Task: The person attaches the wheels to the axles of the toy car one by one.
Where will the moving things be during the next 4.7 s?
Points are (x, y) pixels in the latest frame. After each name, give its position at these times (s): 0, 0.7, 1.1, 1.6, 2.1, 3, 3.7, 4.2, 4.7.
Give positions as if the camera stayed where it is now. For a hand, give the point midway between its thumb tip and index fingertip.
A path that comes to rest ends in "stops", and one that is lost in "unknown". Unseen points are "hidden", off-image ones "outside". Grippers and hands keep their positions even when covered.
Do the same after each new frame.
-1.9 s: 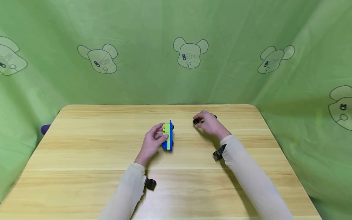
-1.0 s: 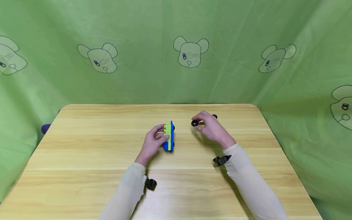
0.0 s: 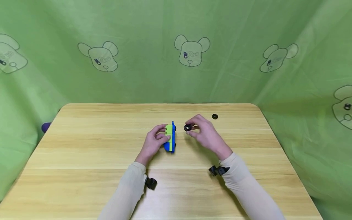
black toy wheel: (188, 127) (178, 130) (176, 131) (175, 131) (174, 131) (170, 129) stops
right hand: (195, 128) (185, 131) (183, 131) stops

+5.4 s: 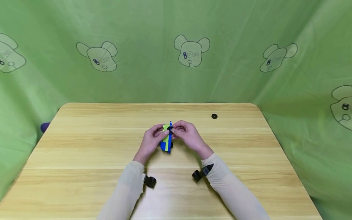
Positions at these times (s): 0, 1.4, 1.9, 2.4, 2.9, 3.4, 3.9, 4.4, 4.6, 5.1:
blue and green toy car: (167, 137) (171, 131) stops
black toy wheel: (170, 130) (173, 122) stops
right hand: (180, 129) (185, 121) (204, 121) (221, 119) (222, 115) (221, 115) (222, 116) (223, 118) (222, 120) (221, 121)

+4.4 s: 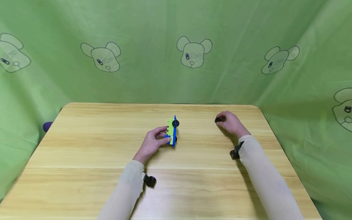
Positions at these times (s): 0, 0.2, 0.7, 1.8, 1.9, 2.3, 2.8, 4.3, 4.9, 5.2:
black toy wheel: (218, 120) (218, 121) (216, 122) (202, 129) (201, 130) (197, 133) (191, 137) (178, 141) stops
right hand: (225, 120) (224, 121) (222, 122) (209, 129) (208, 130) (203, 133) (198, 137) (185, 141) stops

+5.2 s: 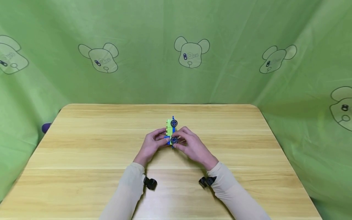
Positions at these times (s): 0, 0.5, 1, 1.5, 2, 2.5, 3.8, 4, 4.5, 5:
black toy wheel: (174, 123) (173, 123) (174, 122) (174, 122) (173, 122) (173, 122) (173, 122) (173, 122) (177, 124) (181, 125)
right hand: (182, 141) (182, 136) (184, 138) (184, 136) (183, 136) (183, 136) (183, 136) (182, 136) (185, 137) (188, 133)

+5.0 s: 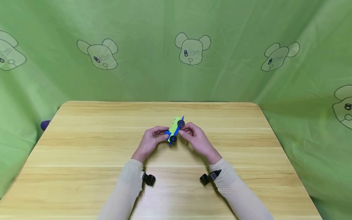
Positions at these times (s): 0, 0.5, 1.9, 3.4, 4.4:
blue and green toy car: (174, 130) (175, 131) (172, 127) (171, 115) (170, 114)
black toy wheel: (181, 123) (182, 127) (180, 134) (177, 121) (177, 120)
black toy wheel: (173, 139) (170, 140) (163, 133) (163, 121) (163, 120)
left hand: (178, 132) (176, 131) (171, 123) (171, 112) (170, 112)
right hand: (188, 131) (193, 123) (192, 126) (190, 114) (189, 113)

